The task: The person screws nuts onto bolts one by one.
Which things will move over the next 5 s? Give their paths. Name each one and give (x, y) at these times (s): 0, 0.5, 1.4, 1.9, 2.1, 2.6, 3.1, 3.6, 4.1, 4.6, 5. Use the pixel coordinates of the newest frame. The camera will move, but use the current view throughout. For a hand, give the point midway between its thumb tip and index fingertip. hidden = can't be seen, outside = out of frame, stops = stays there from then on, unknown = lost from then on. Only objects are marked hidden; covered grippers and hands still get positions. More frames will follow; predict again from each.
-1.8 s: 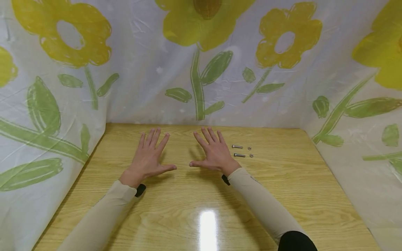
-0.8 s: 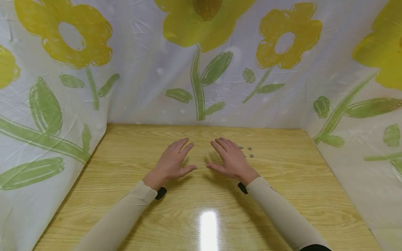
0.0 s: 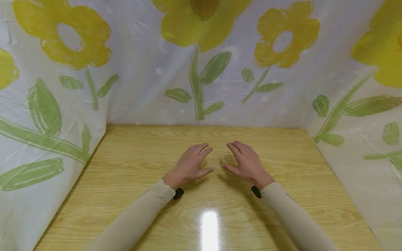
left hand: (209, 159) (218, 159) (226, 159) (229, 157) (230, 156) (232, 156) (234, 155) (233, 156) (233, 156) (232, 156) (230, 156)
right hand: (221, 154) (229, 155) (242, 154) (244, 153) (245, 153) (247, 153) (248, 154) (247, 154) stops

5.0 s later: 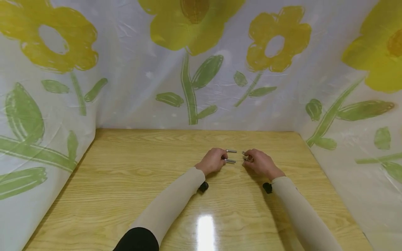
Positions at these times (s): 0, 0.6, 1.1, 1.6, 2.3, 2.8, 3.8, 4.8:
silver metal bolt: (230, 161) (230, 161) (230, 161) (228, 162) (219, 166) (212, 167) (201, 167) (193, 165)
small silver nut: (245, 159) (245, 160) (245, 161) (242, 161) (233, 164) (227, 163) (215, 164) (205, 165)
left hand: (224, 160) (223, 160) (223, 161) (222, 162) (213, 166) (206, 168) (195, 167) (187, 166)
right hand: (239, 160) (239, 161) (240, 161) (239, 161) (229, 164) (222, 163) (211, 164) (201, 165)

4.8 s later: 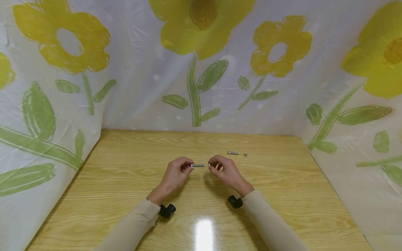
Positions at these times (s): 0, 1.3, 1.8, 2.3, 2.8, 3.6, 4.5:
right hand: (205, 166) (201, 167) (199, 165) stops

